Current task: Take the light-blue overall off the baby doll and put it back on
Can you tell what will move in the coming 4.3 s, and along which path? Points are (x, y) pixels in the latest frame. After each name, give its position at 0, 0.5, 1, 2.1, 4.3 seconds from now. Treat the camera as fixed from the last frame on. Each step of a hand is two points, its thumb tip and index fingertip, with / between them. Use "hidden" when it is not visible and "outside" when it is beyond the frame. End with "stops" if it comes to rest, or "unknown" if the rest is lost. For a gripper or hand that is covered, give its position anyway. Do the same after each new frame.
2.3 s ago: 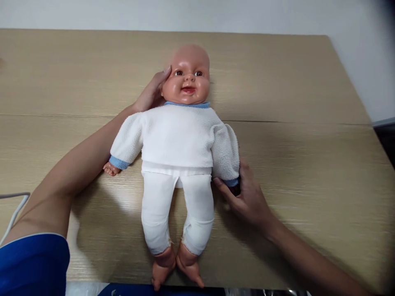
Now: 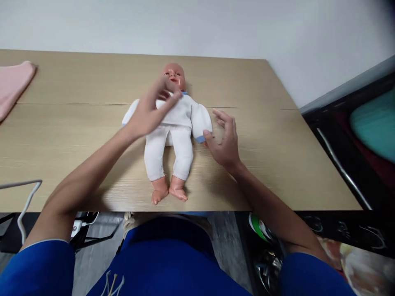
light-blue overall: hidden (180, 212) (179, 214) (189, 243) (187, 278)
left hand: (179, 96)/(177, 99) (184, 275)/(190, 267) (169, 217)/(170, 207) (182, 254)/(175, 230) (181, 282)/(179, 215)
right hand: (204, 133)/(214, 111) (193, 234)/(186, 237) (184, 215)/(177, 212) (202, 233)/(195, 232) (173, 236)/(188, 217)

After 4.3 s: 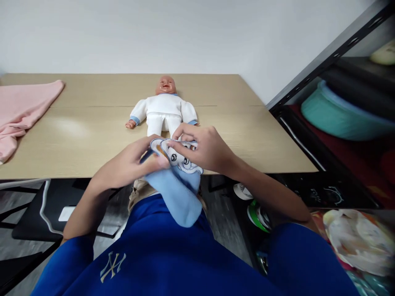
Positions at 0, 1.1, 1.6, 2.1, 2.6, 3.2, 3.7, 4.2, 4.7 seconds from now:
light-blue overall: (176, 179) (165, 188) (167, 182) (170, 175) (168, 163) (165, 156) (160, 159) (162, 157) (168, 143)
left hand: (169, 154)/(171, 148) (157, 187)/(156, 176) (156, 175)/(156, 176) (156, 172)/(161, 170) (148, 161)/(157, 160) (154, 154)/(149, 154) (153, 160)/(148, 160) (152, 159)/(151, 152) (152, 145)/(152, 145)
right hand: (166, 145)/(176, 146) (167, 189)/(161, 178) (173, 194)/(162, 177) (178, 196)/(158, 173) (170, 177)/(157, 159) (160, 153)/(168, 154) (163, 160)/(165, 154) (165, 159)/(161, 144) (167, 153)/(173, 140)

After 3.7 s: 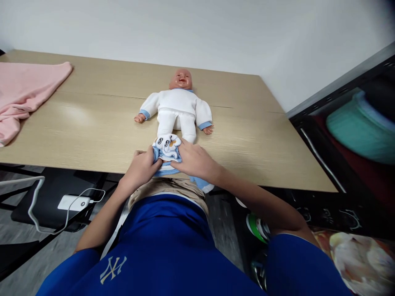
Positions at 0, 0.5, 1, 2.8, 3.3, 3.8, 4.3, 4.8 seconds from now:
light-blue overall: (168, 158) (169, 157) (179, 143) (191, 143) (190, 143) (188, 145) (191, 143) (191, 158)
left hand: (160, 158)/(155, 158) (159, 157)/(159, 150) (162, 143)/(161, 142) (186, 150)/(194, 140) (194, 138)/(192, 140) (189, 140)/(192, 142) (191, 153)/(193, 147) (184, 155)/(191, 149)
right hand: (170, 160)/(174, 153) (173, 159)/(170, 142) (176, 153)/(183, 140) (206, 141)/(198, 143) (205, 157)/(192, 150) (202, 163)/(184, 157) (200, 145)/(198, 138) (198, 166)/(202, 162)

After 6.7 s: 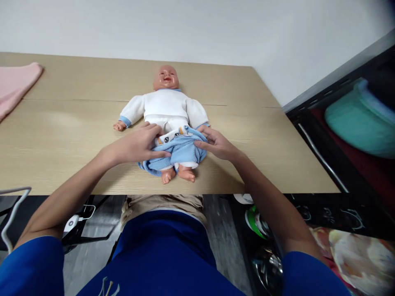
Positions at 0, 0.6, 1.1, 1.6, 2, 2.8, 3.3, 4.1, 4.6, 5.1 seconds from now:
baby doll in white top: (166, 112) (166, 112) (166, 112) (166, 112) (166, 112) (166, 112) (166, 112) (166, 112) (166, 112) (169, 125)
light-blue overall: (177, 151) (173, 148) (170, 146) (171, 145) (170, 139) (169, 145) (170, 141) (170, 136) stops
left hand: (173, 156)/(162, 144) (153, 142)/(152, 136) (152, 133)/(148, 129) (150, 126)/(148, 133) (153, 119)/(149, 125) (149, 125)/(147, 126) (145, 117)/(143, 124) (146, 107)/(145, 115) (141, 106)/(139, 114) (138, 112)/(139, 115)
right hand: (193, 144)/(195, 143) (184, 127)/(187, 129) (183, 125)/(186, 132) (187, 126)/(189, 132) (185, 113)/(188, 123) (189, 124)/(188, 129) (191, 124)/(187, 126) (190, 109)/(193, 115) (186, 113)/(190, 122) (141, 110)/(131, 114)

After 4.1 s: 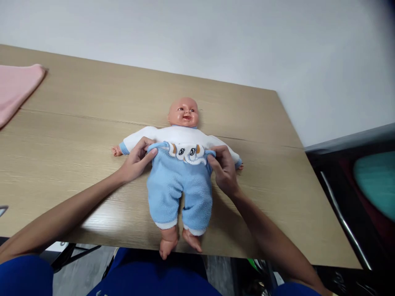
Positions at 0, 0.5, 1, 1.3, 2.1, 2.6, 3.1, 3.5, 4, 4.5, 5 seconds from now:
left hand: (158, 149)/(155, 150) (151, 144)/(147, 145) (147, 149)/(147, 148) (148, 152)/(150, 151) (137, 146)/(138, 147) (147, 132)/(145, 135) (158, 123)/(152, 125) (167, 126)/(161, 127) (167, 124)/(165, 125) (163, 142)/(165, 135) (206, 147)/(205, 139)
right hand: (208, 154)/(209, 156) (201, 153)/(203, 158) (150, 140)/(138, 142) (142, 144)/(135, 140) (162, 143)/(151, 130) (163, 134)/(172, 133) (166, 132)/(174, 131) (173, 131)/(177, 131) (179, 134)/(181, 133) (194, 134)/(199, 138) (222, 162)/(230, 149)

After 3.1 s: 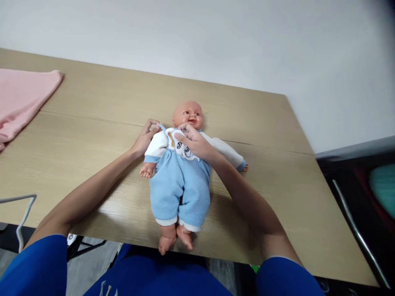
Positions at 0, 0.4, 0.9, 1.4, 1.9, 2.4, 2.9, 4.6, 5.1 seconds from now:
left hand: (164, 126)/(158, 127) (172, 129)/(167, 129) (173, 127)/(171, 127) (168, 144)/(170, 137) (210, 150)/(210, 143) (223, 151)/(219, 147) (224, 146)/(219, 141) (205, 135)/(210, 135) (198, 134)/(205, 131)
right hand: (172, 134)/(179, 134) (178, 134)/(182, 134) (184, 137)/(186, 136) (199, 137)/(204, 141) (227, 166)/(235, 153) (227, 147)/(246, 135) (222, 158)/(216, 157) (218, 137)/(215, 138) (237, 161)/(241, 149)

